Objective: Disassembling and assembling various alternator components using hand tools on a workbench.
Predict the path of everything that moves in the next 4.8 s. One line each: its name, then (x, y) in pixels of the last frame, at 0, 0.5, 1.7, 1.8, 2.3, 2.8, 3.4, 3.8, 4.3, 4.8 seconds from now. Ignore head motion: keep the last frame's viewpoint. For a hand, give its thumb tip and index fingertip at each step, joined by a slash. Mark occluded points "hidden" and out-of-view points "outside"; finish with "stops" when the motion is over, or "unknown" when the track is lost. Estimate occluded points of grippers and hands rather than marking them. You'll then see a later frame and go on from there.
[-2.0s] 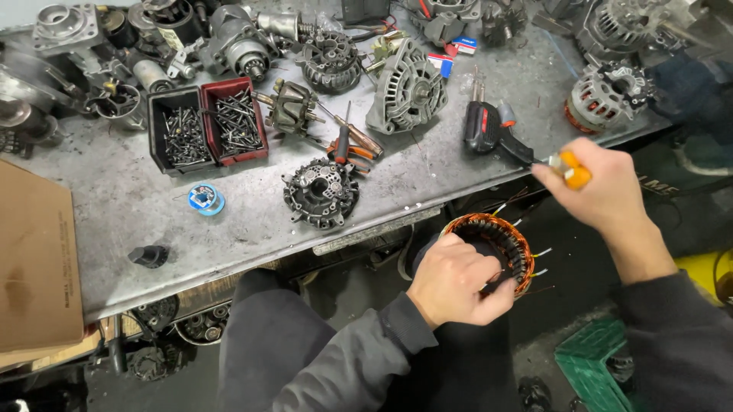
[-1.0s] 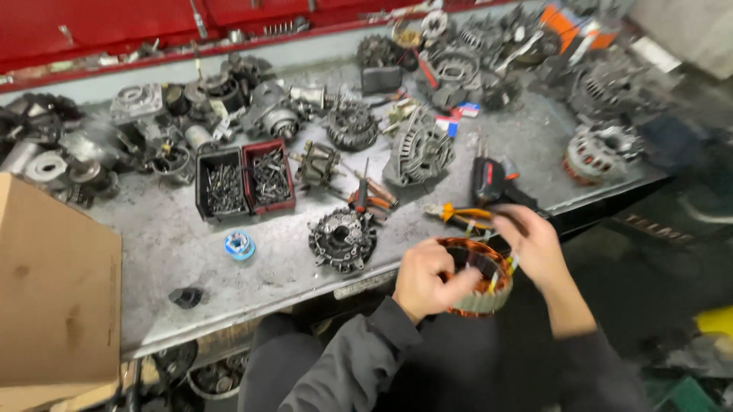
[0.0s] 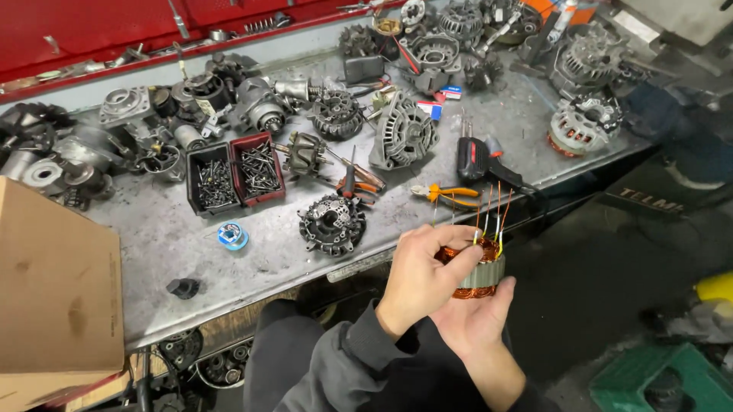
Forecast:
copper-wound stator ring: (471, 269) (449, 289) (455, 285) (455, 286) (462, 282) (481, 280) (487, 287) (499, 283) (641, 347) (605, 369)
dark alternator rear housing with rectifier: (332, 224) (332, 224) (332, 224) (332, 224) (332, 224) (330, 213) (335, 222) (320, 209) (478, 261) (485, 299)
left hand: (476, 252)/(475, 234) (400, 203)/(402, 197) (397, 242)/(406, 232) (401, 253)/(406, 245) (414, 275)/(405, 261) (350, 244)/(330, 228) (350, 253)/(313, 202) (327, 239)/(292, 208) (427, 280)/(472, 264) (426, 296)/(441, 283)
right hand: (518, 280)/(464, 236) (508, 272)/(427, 267) (506, 278)/(420, 266) (511, 272)/(422, 261) (490, 264)/(426, 262) (504, 279)/(435, 261) (498, 266)/(434, 260) (513, 270)/(455, 254) (646, 321)/(584, 294) (583, 346)/(541, 330)

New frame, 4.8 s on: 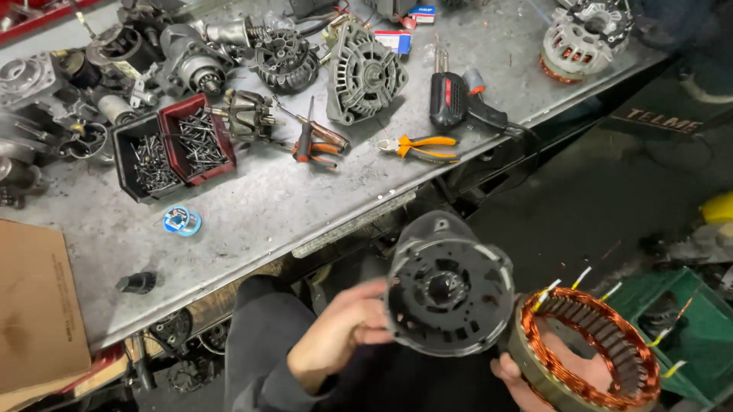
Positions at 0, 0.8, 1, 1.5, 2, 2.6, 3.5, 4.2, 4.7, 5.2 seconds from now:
copper-wound stator ring: (585, 351) (676, 359) (660, 353) (657, 345) (662, 342) (660, 327) (672, 276) (591, 214) (607, 273) (520, 332)
dark alternator rear housing with rectifier: (449, 292) (472, 280) (471, 283) (476, 292) (465, 273) (466, 291) (450, 292) stops
left hand: (377, 301)/(400, 276) (434, 265)/(429, 234) (436, 276)/(425, 237) (429, 279)/(427, 254) (426, 273)/(406, 239) (442, 286)/(404, 241) (514, 339)/(497, 292) (513, 248)/(523, 134) (528, 266)/(519, 172) (437, 352)/(467, 235)
right hand: (561, 331)/(519, 306) (687, 330)/(630, 298) (675, 325)/(612, 291) (678, 337)/(609, 288) (675, 338)/(616, 290) (678, 319)/(611, 275) outside/(698, 203) outside/(692, 144) (700, 293)/(685, 213) (616, 356)/(585, 306)

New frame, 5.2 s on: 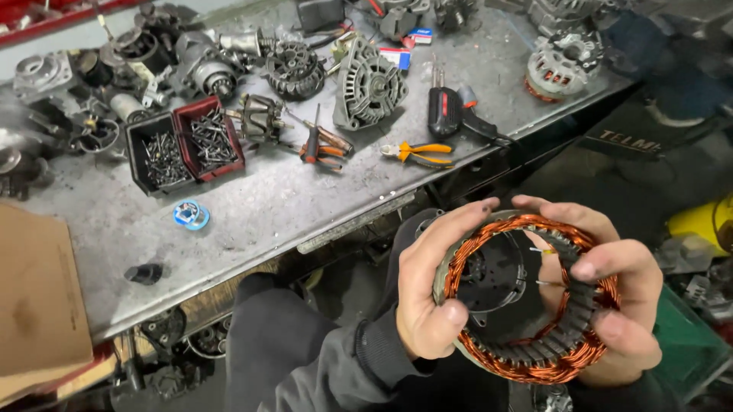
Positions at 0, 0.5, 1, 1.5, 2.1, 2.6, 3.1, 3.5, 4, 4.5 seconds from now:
copper-wound stator ring: (528, 295) (499, 280) (490, 280) (492, 298) (496, 305) (497, 308) (494, 303) (495, 294) (487, 297) (493, 302)
left hand: (459, 306)/(479, 216) (443, 288)/(457, 217) (442, 286)/(447, 221) (438, 315)/(450, 243) (439, 309)/(459, 244) (439, 315)/(457, 245) (426, 300)/(453, 236) (441, 292)/(444, 234) (432, 299)/(432, 240) (436, 304)/(434, 243)
right hand: (610, 315)/(582, 275) (564, 288)/(547, 266) (548, 281)/(529, 266) (558, 311)/(533, 285) (568, 328)/(542, 298) (575, 331)/(552, 301) (567, 318)/(544, 292) (566, 314)/(543, 291) (554, 311)/(536, 293) (559, 317)/(538, 296)

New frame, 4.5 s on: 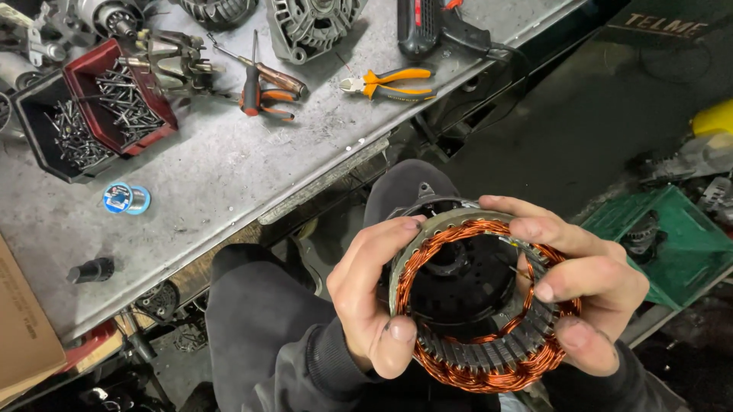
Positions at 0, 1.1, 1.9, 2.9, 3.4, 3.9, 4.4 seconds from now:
copper-wound stator ring: (486, 301) (492, 306) (489, 306) (474, 289) (484, 281) (483, 281) (500, 316)
dark alternator rear housing with rectifier: (451, 265) (451, 265) (451, 265) (451, 265) (457, 255) (459, 254) (502, 232)
left hand: (406, 321)/(407, 225) (396, 265)/(398, 251) (405, 284)/(397, 266) (384, 259)/(406, 204) (435, 331)/(429, 205) (442, 322)/(422, 208) (437, 272)/(455, 264)
right hand: (577, 315)/(548, 281) (592, 319)/(561, 296) (592, 322)/(563, 298) (554, 304)/(536, 283) (565, 301)/(543, 271) (555, 298)/(568, 231) (548, 336)/(614, 221)

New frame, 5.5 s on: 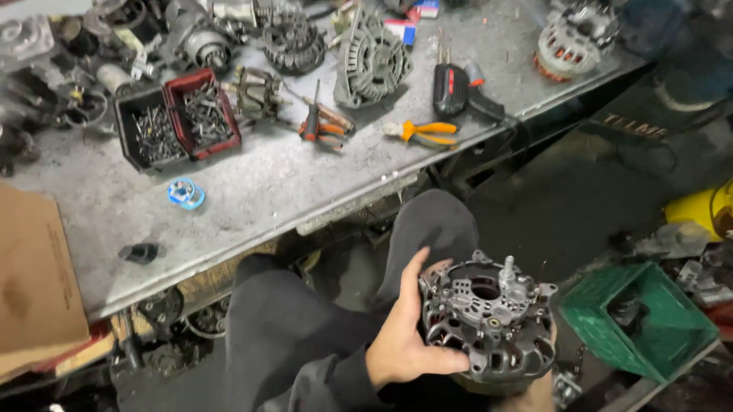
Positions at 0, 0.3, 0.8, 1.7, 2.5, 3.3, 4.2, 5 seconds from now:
copper-wound stator ring: (493, 360) (494, 339) (485, 267) (439, 271) (465, 274) (495, 268) (465, 243) (444, 273)
dark alternator rear housing with rectifier: (487, 315) (482, 286) (450, 229) (387, 270) (418, 281) (434, 268) (474, 292) (470, 313)
left hand: (461, 360)/(432, 251) (472, 351)/(427, 236) (458, 292)/(402, 219) (382, 350)/(387, 213) (427, 332)/(440, 223) (375, 197)/(386, 180) (421, 254)/(445, 237) (439, 347)/(414, 258)

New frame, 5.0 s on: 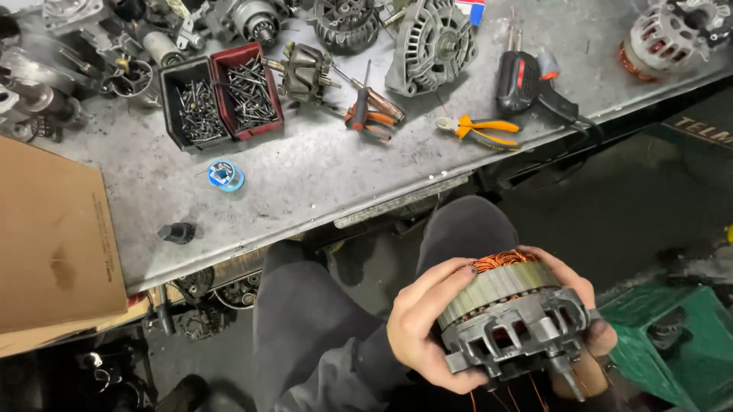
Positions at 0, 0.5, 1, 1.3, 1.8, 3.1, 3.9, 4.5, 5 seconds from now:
copper-wound stator ring: (495, 288) (490, 250) (469, 270) (504, 300) (513, 306) (511, 277) (479, 264) (512, 303) (515, 278)
dark alternator rear housing with rectifier: (518, 335) (502, 301) (523, 287) (552, 317) (560, 327) (539, 316) (502, 314) (513, 353) (507, 325)
left hand: (484, 374)/(467, 272) (446, 270)/(468, 237) (450, 249)/(483, 251) (490, 281)/(521, 290) (520, 302)/(528, 300) (513, 265)/(525, 276) (449, 263)/(485, 259) (486, 356)/(513, 271) (483, 297)/(498, 254)
right hand: (601, 319)/(521, 250) (584, 268)/(511, 230) (621, 373)/(718, 275) (521, 377)/(580, 257) (522, 381)/(569, 260) (500, 359)/(559, 255) (634, 283)/(635, 205) (530, 372)/(523, 263) (507, 339)/(521, 251)

